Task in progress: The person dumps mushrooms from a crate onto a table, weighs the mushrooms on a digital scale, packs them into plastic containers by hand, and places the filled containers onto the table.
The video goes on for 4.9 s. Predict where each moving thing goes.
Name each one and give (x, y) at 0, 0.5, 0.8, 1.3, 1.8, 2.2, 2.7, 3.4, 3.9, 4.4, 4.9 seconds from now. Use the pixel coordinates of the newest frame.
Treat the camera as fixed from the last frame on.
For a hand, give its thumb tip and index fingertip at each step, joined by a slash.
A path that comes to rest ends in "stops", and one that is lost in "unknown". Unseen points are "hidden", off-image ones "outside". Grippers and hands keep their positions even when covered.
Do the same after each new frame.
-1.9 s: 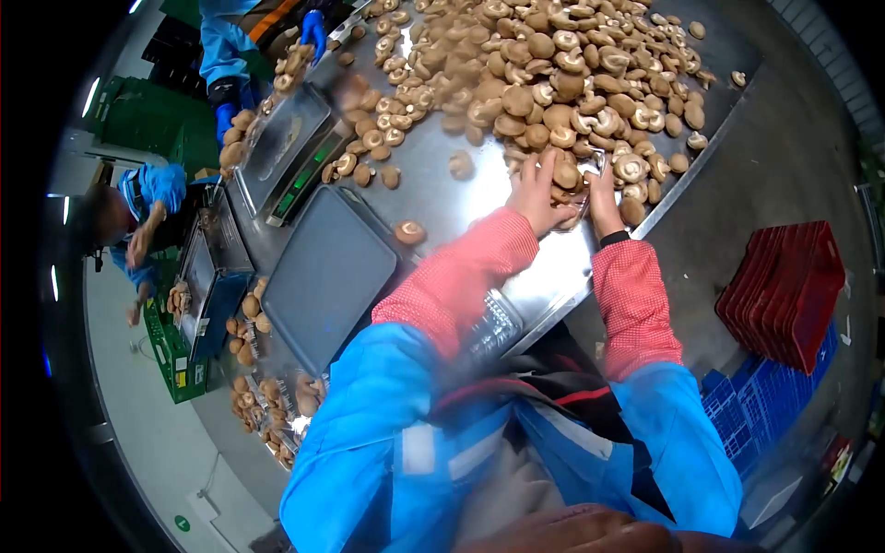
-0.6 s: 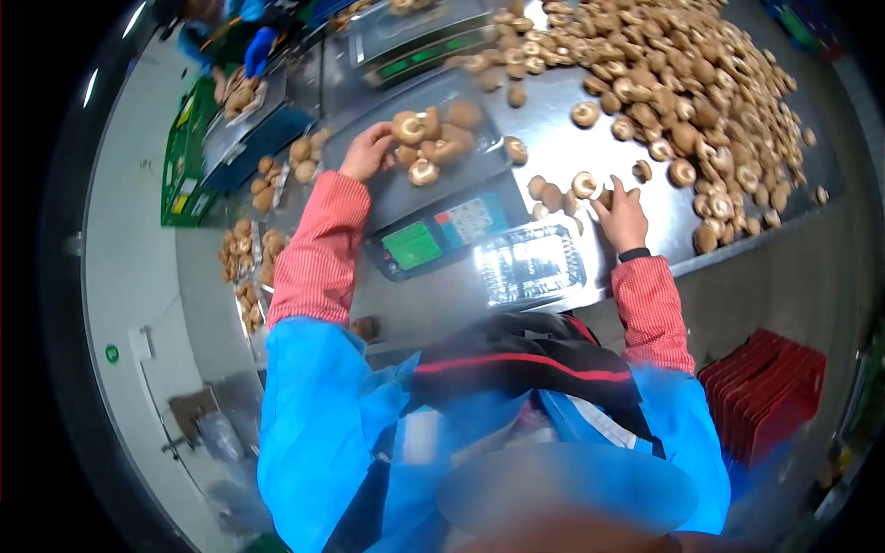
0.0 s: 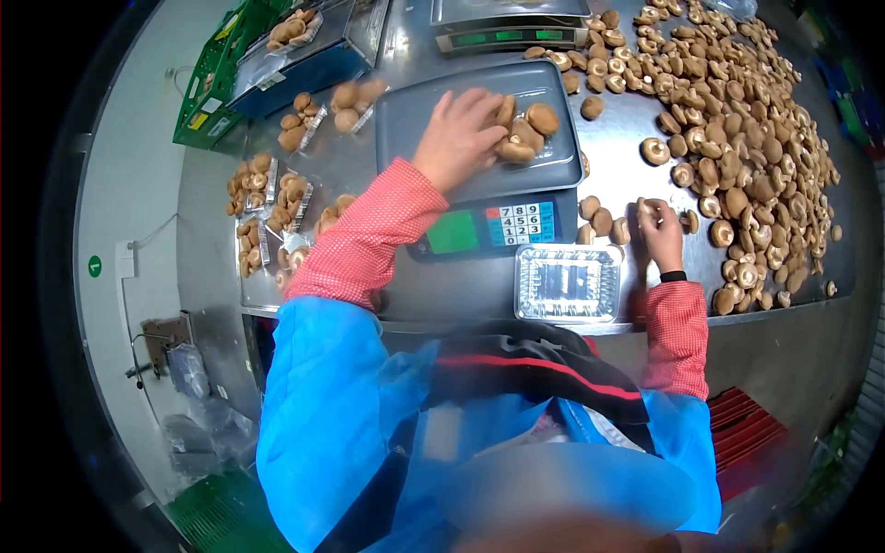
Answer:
clear plastic tray: (509, 131) (509, 131) (509, 131) (509, 131) (509, 131) (509, 131) (509, 131) (509, 131) (497, 125) (337, 40) (300, 35)
brown shiitake mushroom: (455, 145) (424, 187) (415, 284) hidden hidden hidden hidden hidden hidden hidden hidden
brown shiitake mushroom: hidden hidden hidden (586, 208) (588, 206) (498, 157) (511, 137) (535, 140) (535, 140) hidden hidden
left hand: (493, 149)/(505, 130) (423, 197)/(418, 181) (425, 287)/(419, 276) (436, 290)/(434, 275) (448, 279)/(449, 274) (444, 261)/(448, 256) (473, 199)/(432, 137) (456, 151)/(428, 127) (446, 155)/(441, 148) (328, 63)/(334, 68) (387, 48)/(401, 57)
right hand: (640, 211)/(648, 203) (504, 148)/(493, 120) (606, 150)/(615, 135) (603, 223)/(607, 217) (582, 207)/(591, 201) (502, 168)/(506, 146) (519, 152)/(520, 120) (575, 148)/(572, 128) (585, 191)/(588, 170) (566, 327)/(566, 320) (576, 321)/(583, 320)

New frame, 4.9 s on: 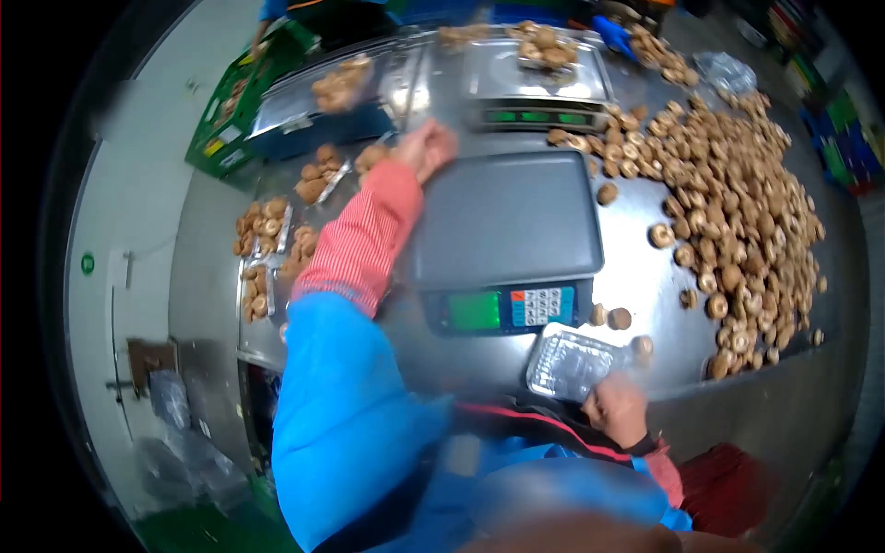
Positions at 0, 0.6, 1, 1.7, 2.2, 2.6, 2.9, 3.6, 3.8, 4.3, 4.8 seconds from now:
clear plastic tray: (584, 361) (681, 360) (716, 362) (712, 311) (707, 338) (687, 302) (579, 222) (528, 222) stops
brown shiitake mushroom: hidden hidden hidden hidden hidden hidden (665, 331) (616, 236) (559, 207) stops
left hand: (427, 118)/(440, 130) (667, 349)/(679, 337) (705, 244)/(687, 200) (711, 319)/(727, 273) (714, 330)/(732, 294) (647, 285)/(648, 277) (526, 201)/(536, 195) (434, 211)/(436, 203) (434, 224)/(436, 214) (450, 232)/(452, 222) (460, 240)/(454, 226)
right hand: (595, 395)/(602, 395) (676, 378)/(685, 350) (721, 368)/(731, 367) (727, 315)/(739, 314) (726, 345)/(729, 331) (722, 327)/(710, 314) (670, 323)/(679, 318) (608, 249)/(622, 212) (561, 219)/(561, 181) (579, 215)/(595, 202) (573, 231)/(577, 206)

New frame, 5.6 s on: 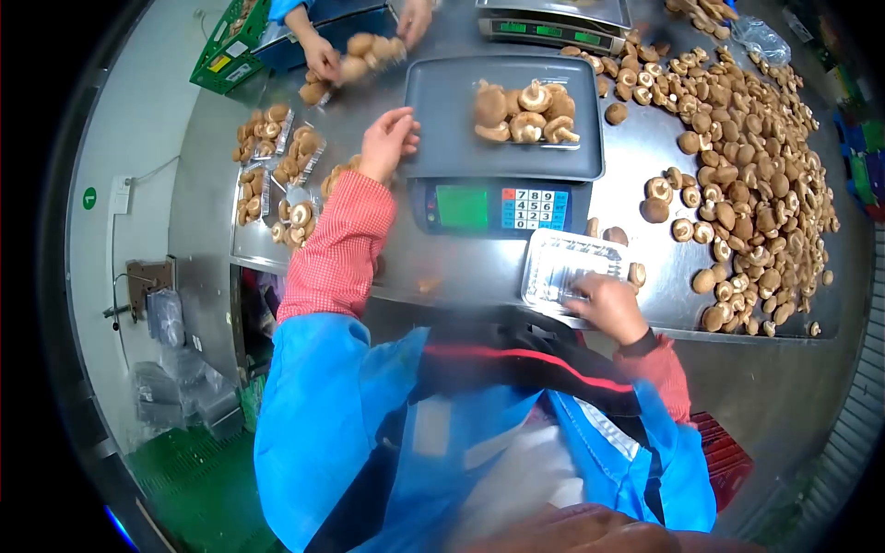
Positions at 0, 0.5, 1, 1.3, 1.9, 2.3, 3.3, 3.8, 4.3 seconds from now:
clear plastic tray: (526, 113) (525, 114) (407, 11) outside outside stops
clear plastic tray: (575, 275) (574, 274) (579, 271) (584, 253) (633, 225) (665, 335) (716, 242) (712, 256) (702, 266)
left hand: (408, 117)/(412, 110) (474, 128)/(472, 124) (374, 41)/(379, 42) (369, 12)/(360, 15) (635, 197)/(642, 188) (660, 247)/(680, 230) (700, 248)/(716, 206) (722, 276)/(758, 251) (664, 230)/(666, 228)
right hand: (572, 304)/(581, 293) (569, 314)/(574, 314) (604, 289)/(608, 287) (599, 285)/(606, 280) (614, 270)/(629, 259) (688, 337)/(693, 313) (735, 245)/(746, 243) (724, 269)/(725, 257) (721, 279)/(719, 263)

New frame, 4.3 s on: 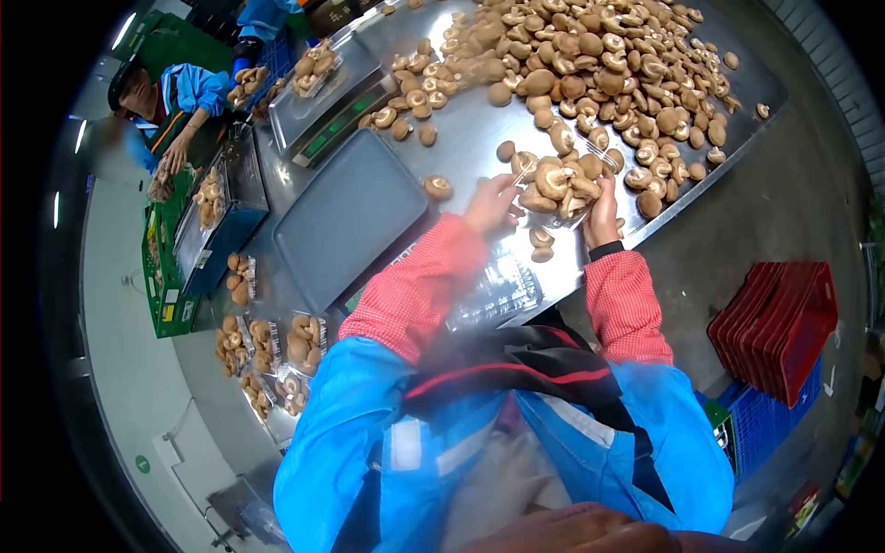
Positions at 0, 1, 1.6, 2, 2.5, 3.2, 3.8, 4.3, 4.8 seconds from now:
clear plastic tray: (560, 185) (333, 215) stops
brown shiitake mushroom: hidden hidden hidden hidden (375, 207) (455, 206) hidden hidden hidden
brown shiitake mushroom: hidden hidden (245, 250) (245, 250) (245, 250) (292, 225) (312, 219) (328, 209) (342, 201)
left hand: (516, 188)/(522, 183) (293, 221)/(301, 213) (326, 239)/(313, 227) (341, 246)/(323, 245) (303, 213)/(294, 208) (319, 224)/(315, 205) (355, 217)/(316, 193) (362, 210)/(322, 188) (320, 241)/(302, 234)
right hand: (602, 173)/(595, 161) (511, 192)/(509, 186) (374, 169)/(372, 136) (373, 180)/(366, 155) (382, 214)/(373, 194) (463, 216)/(459, 195) (369, 152)/(390, 134) (367, 167)/(366, 155) (417, 183)/(421, 169)

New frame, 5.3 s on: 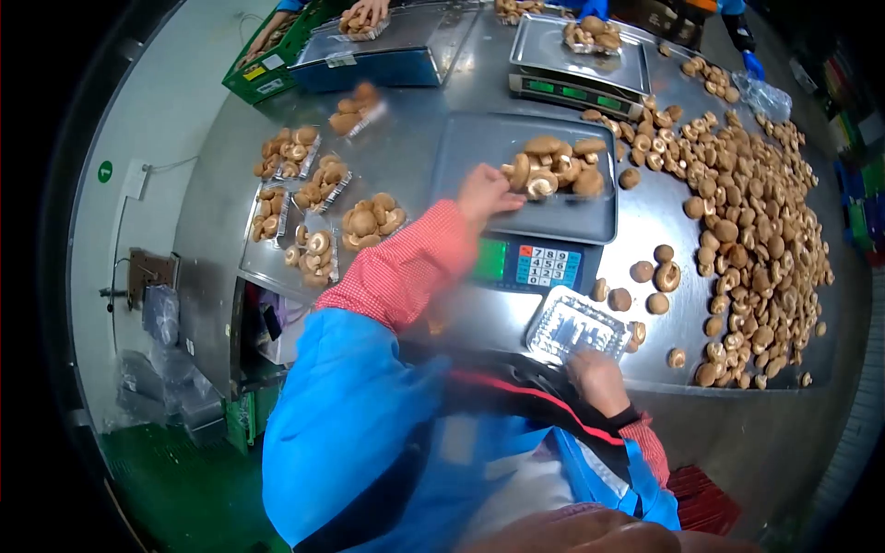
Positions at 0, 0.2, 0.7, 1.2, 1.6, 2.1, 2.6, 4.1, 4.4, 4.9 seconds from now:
clear plastic tray: (555, 170) (494, 100) (407, 28) (423, 24) (423, 24) hidden hidden hidden hidden hidden
clear plastic tray: (577, 332) (577, 330) (584, 311) (635, 288) (649, 363) (698, 432) (703, 431) (713, 330) (704, 337) (683, 278)
brown shiitake mushroom: hidden hidden hidden hidden hidden hidden hidden hidden (736, 344) (732, 311)
left hand: (507, 180)/(503, 177) (456, 126)/(449, 122) (416, 45)/(404, 44) (643, 240)/(637, 255) (659, 343)/(672, 337) (691, 376)/(727, 390) (714, 380)/(734, 392) (709, 354)/(740, 310) (701, 334)/(718, 290) (657, 251)/(659, 248)
right hand: (578, 371)/(579, 366) (577, 372)/(573, 361) (597, 351)/(603, 348) (633, 328)/(641, 325) (661, 372)/(667, 354) (709, 450)/(712, 446) (715, 446)/(717, 442) (727, 334)/(722, 321) (726, 347)/(726, 337) (726, 315)/(735, 311)

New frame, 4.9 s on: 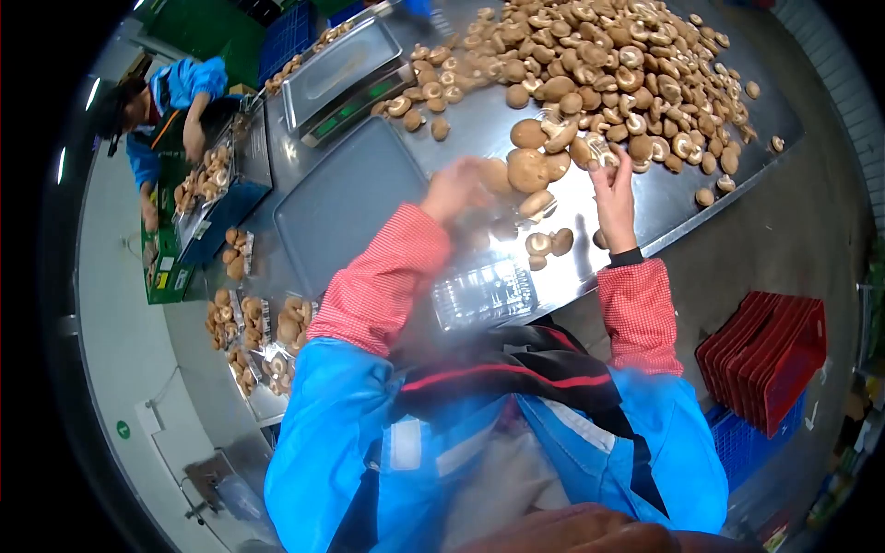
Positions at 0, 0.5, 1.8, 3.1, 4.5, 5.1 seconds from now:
clear plastic tray: (528, 169) (407, 172) (210, 173) stops
clear plastic tray: (484, 292) (484, 292) (484, 292) (484, 292) (494, 243) (566, 251)
brown shiitake mushroom: (597, 155) (535, 162) (409, 191) (376, 207) hidden hidden
left hand: (477, 172)/(483, 166) (338, 183)/(349, 175) (343, 244)/(323, 239) (310, 228)/(291, 218) (257, 162)/(274, 159) (547, 230)/(565, 206)
right hand: (589, 165)/(608, 150) (548, 160)/(543, 161) (419, 201)/(410, 181) (395, 189)/(393, 164) (491, 265)/(495, 259) (589, 253)/(584, 228)

